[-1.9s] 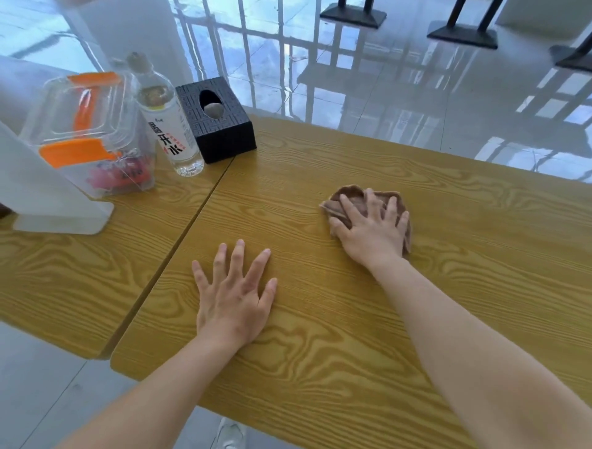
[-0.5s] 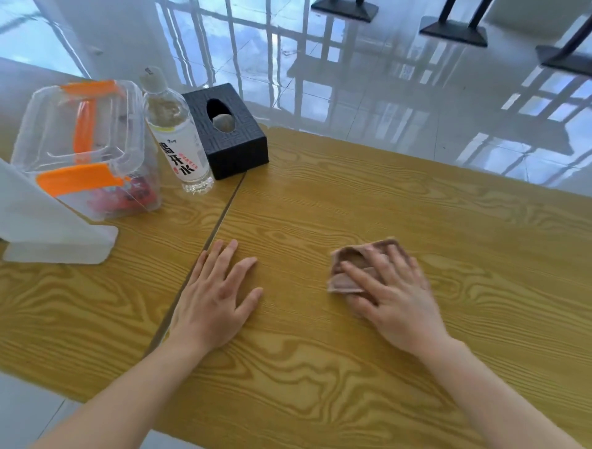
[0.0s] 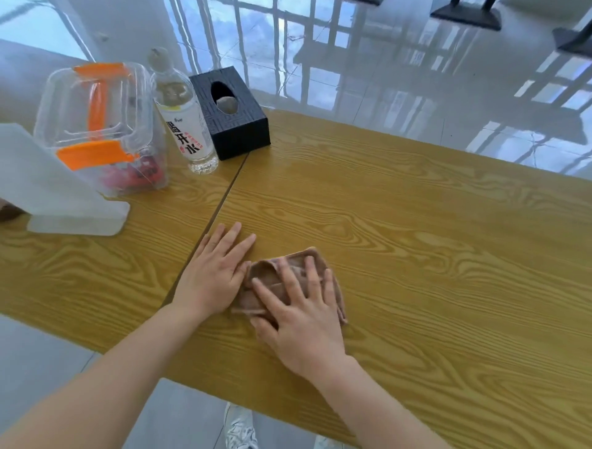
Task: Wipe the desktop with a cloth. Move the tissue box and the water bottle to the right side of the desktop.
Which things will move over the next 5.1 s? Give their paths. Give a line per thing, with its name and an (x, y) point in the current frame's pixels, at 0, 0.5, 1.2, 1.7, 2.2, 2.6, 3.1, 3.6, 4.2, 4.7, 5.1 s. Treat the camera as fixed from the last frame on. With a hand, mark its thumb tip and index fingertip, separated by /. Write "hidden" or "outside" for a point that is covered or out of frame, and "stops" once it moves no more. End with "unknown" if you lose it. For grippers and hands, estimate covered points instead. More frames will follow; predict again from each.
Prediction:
brown cloth: (289, 282) (323, 255) (253, 267) (160, 261) (112, 261) (114, 264) (97, 276) stops
white acrylic sign stand: (51, 185) (51, 185) (51, 185) (51, 185) (51, 185) (51, 185) (51, 185) (68, 196) (58, 195) (51, 190) (82, 181)
clear water bottle with white label: (184, 118) (184, 118) (184, 118) (184, 118) (184, 118) (184, 118) (184, 118) (184, 120) (189, 123) (201, 148) (222, 152)
left hand: (248, 260)/(252, 235) (230, 310)/(227, 272) (245, 299)/(236, 260) (133, 288)/(133, 271) (93, 285)/(95, 250) (87, 276)/(93, 244) (9, 201)/outside (7, 169)/outside outside outside outside
right hand: (256, 318)/(260, 283) (289, 266)/(302, 238) (269, 293)/(261, 268) (164, 275)/(153, 261) (110, 285)/(104, 258) (126, 259)/(116, 244) (155, 161)/(164, 140) (142, 103)/(184, 52) (150, 104)/(172, 83) (163, 133)/(176, 107) (178, 132)/(195, 103)

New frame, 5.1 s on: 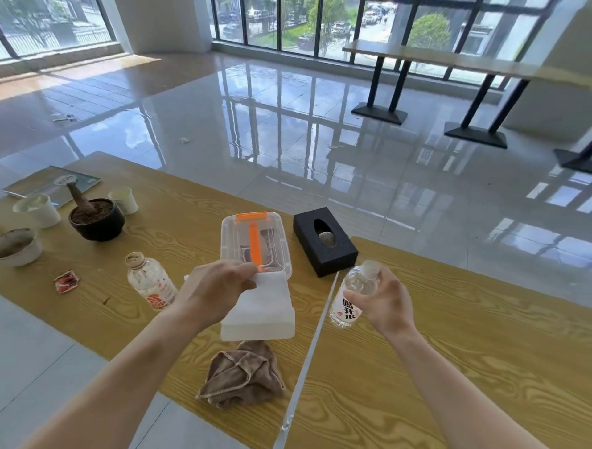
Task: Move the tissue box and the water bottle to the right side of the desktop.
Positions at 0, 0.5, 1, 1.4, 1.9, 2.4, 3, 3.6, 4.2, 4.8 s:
white acrylic sign stand: (256, 305) (323, 314) (451, 363) (590, 428) outside outside outside outside outside outside
clear water bottle with white label: (353, 295) (423, 329) (573, 421) outside outside outside outside outside outside outside
left hand: (247, 280)/(238, 284) (328, 283)/(321, 289) (459, 325)/(450, 330) outside outside outside outside outside outside outside
right hand: (343, 292)/(359, 278) (415, 324)/(439, 312) (578, 415)/outside outside outside outside outside outside outside outside

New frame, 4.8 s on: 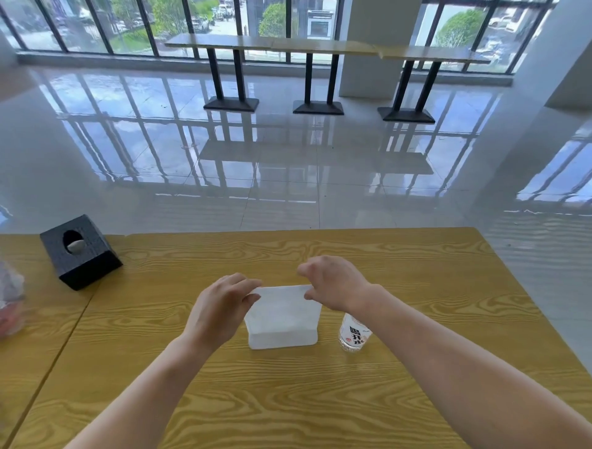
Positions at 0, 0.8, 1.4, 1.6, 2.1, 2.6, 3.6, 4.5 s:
white acrylic sign stand: (283, 316) (304, 264) (402, 240) (439, 245) (494, 255) (505, 265) (503, 244) (495, 230)
left hand: (253, 298)/(259, 285) (281, 228)/(286, 229) (388, 195)/(393, 197) (429, 202)/(434, 205) (493, 212)/(496, 215) (503, 219)/(513, 222) (509, 200)/(504, 197) (500, 187)/(495, 185)
right hand: (306, 291)/(312, 282) (333, 239)/(332, 245) (440, 215)/(441, 223) (484, 227)/(482, 235) (540, 244)/(544, 251) (549, 255)/(554, 261) (542, 246)/(553, 248) (530, 225)/(535, 228)

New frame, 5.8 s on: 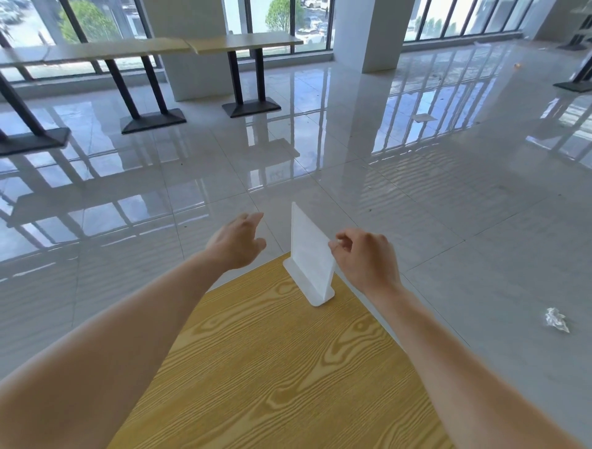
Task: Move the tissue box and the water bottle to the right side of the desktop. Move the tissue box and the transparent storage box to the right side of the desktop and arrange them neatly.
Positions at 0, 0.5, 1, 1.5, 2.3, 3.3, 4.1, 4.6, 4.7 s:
left hand: (263, 238)/(259, 210) (219, 287)/(208, 243) (28, 400)/outside outside unknown
right hand: (332, 239)/(338, 234) (278, 287)/(283, 260) (140, 365)/(149, 320) outside unknown

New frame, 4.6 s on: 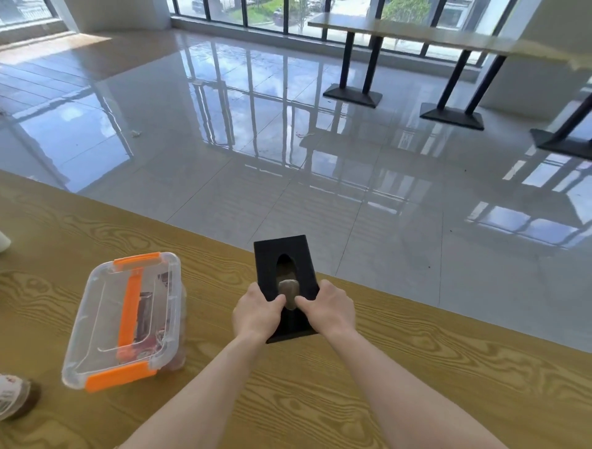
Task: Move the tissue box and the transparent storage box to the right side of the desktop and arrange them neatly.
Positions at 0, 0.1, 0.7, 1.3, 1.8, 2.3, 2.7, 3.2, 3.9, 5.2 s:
black tissue box: (288, 286) (302, 293) (435, 344) outside outside outside outside outside outside outside
left hand: (281, 293)/(267, 290) (295, 301)/(281, 297) (448, 364)/(420, 355) outside outside outside outside outside outside (184, 387)/(153, 312)
right hand: (297, 294)/(314, 294) (312, 302)/(330, 303) (476, 376)/(500, 382) outside outside outside outside outside outside (232, 364)/(243, 312)

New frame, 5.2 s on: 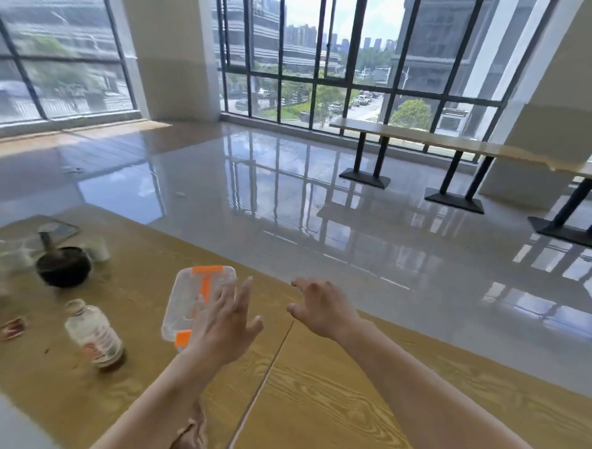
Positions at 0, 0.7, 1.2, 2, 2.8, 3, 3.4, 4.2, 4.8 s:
transparent storage box with orange handle: (196, 301) (196, 301) (201, 300) (276, 310) outside outside outside outside outside
left hand: (263, 311)/(250, 271) (186, 305)/(183, 292) (189, 304)/(185, 281) (264, 316)/(269, 291) outside/(423, 429) outside outside outside/(509, 411) outside/(546, 441)
right hand: (289, 303)/(294, 281) (225, 297)/(240, 292) (226, 303)/(234, 304) (305, 322)/(306, 323) outside outside outside outside outside

